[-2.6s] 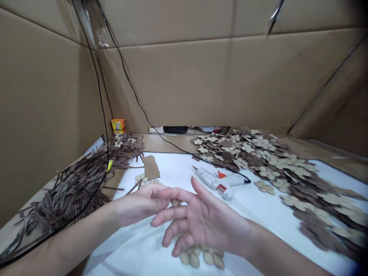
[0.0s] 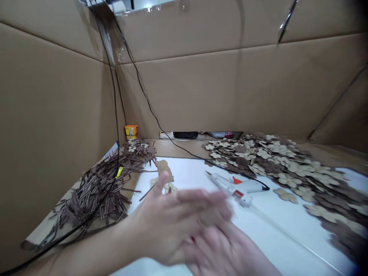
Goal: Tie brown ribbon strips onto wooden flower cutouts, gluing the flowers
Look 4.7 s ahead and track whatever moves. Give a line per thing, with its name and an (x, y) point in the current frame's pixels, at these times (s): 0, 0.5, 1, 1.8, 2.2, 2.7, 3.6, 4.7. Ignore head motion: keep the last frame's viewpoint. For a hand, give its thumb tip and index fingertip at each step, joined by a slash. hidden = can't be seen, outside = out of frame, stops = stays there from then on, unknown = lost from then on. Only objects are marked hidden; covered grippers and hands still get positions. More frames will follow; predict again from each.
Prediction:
left hand: outside/(264, 275) outside/(245, 232) (217, 268)/(235, 215) (168, 168)/(188, 170) (169, 169)/(188, 174) (168, 168)/(188, 178) (192, 200)/(197, 194) (186, 185)/(193, 196)

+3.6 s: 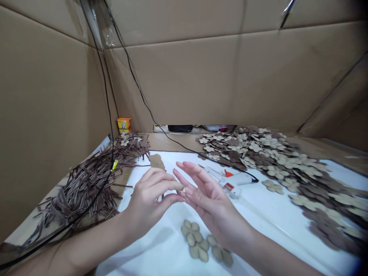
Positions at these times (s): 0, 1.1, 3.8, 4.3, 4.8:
beige flower with brown ribbon tails: (162, 182) (162, 182) (167, 185) (167, 188) (123, 128)
left hand: (183, 197)/(188, 191) (178, 181)/(185, 192) (163, 188)/(169, 181) (166, 197)/(172, 188) (132, 140)/(129, 127)
right hand: (188, 186)/(187, 165) (184, 189)/(180, 184) unknown

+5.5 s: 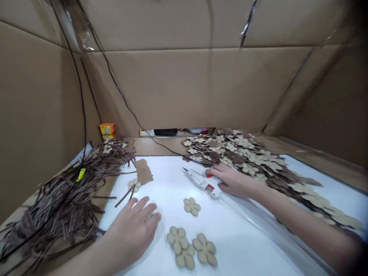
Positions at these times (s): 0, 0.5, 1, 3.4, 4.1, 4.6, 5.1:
white hot glue gun: (206, 182) (218, 190) (236, 202) hidden (236, 188) (241, 182) (219, 191)
beige wooden flower cutout: (192, 206) (192, 206) (192, 206) (204, 216) (205, 216) (201, 213) (165, 201)
left hand: (154, 222)/(161, 220) (100, 198)/(99, 198) (101, 192)/(99, 196) (205, 224)/(205, 208) (201, 218)/(201, 211) (198, 217)/(198, 208) (160, 205)/(163, 193)

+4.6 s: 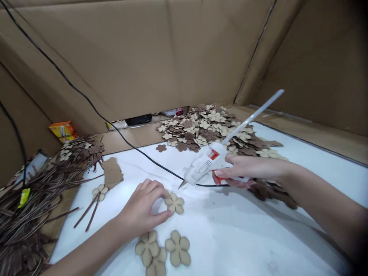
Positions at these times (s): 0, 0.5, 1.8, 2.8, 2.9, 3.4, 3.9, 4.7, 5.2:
white hot glue gun: (208, 163) (192, 174) hidden (182, 174) stops
beige wooden flower cutout: (175, 203) (132, 202) stops
brown ribbon strip: hidden hidden hidden (88, 213) (104, 215) (117, 219) (118, 230) (119, 234) (121, 237)
left hand: (169, 211)/(169, 201) (126, 211)/(129, 196) (51, 206)/(49, 212) (66, 205)/(81, 190) (94, 217)/(108, 205) (120, 210)/(126, 219) (120, 216)/(133, 221) (123, 220)/(136, 222) (121, 221)/(135, 225)
right hand: (215, 177)/(220, 179) (206, 175)/(188, 166) unknown

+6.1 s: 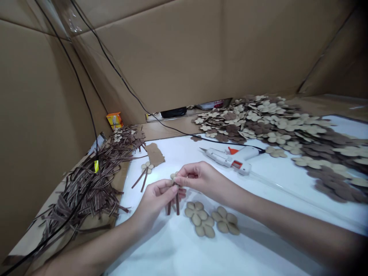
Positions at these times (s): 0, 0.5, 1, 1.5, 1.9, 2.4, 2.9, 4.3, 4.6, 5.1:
brown ribbon strip: (175, 197) (172, 195) (172, 198) (175, 195) (174, 197) (161, 182) (162, 182) (162, 182) (164, 182) (167, 183)
left hand: (178, 185)/(182, 190) (180, 187)/(180, 193) (181, 189)/(181, 193) (181, 188)/(182, 187) (181, 183)/(181, 188) (176, 173)/(170, 178) (177, 175)/(174, 168) (181, 175)/(175, 161) stops
right hand: (175, 178)/(178, 186) (175, 176)/(180, 183) (174, 179)/(178, 183) (179, 177)/(179, 182) (178, 176)/(179, 182) (182, 177)/(180, 169) (183, 182)/(178, 174) (190, 184)/(180, 177) (192, 183)/(180, 176) (195, 184)/(180, 176)

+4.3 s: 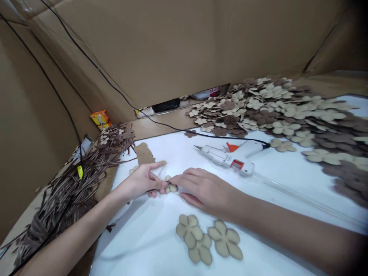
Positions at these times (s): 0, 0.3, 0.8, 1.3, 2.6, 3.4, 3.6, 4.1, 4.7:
brown ribbon strip: (151, 191) (153, 191) (157, 191) (156, 192) (155, 193) stops
left hand: (170, 183)/(166, 163) (172, 184)/(166, 163) (172, 183)/(166, 165) (171, 184)/(167, 165) (163, 180)/(164, 165) (163, 190)/(162, 165) (163, 182)/(162, 166) (163, 183)/(166, 168) (162, 173)/(155, 179)
right hand: (181, 193)/(170, 183) (184, 192)/(170, 183) (187, 191)/(170, 182) (184, 190)/(171, 181) (188, 192)/(170, 183) (191, 189)/(171, 184) (193, 188)/(172, 186) (194, 188)/(171, 184) (185, 191)/(170, 183)

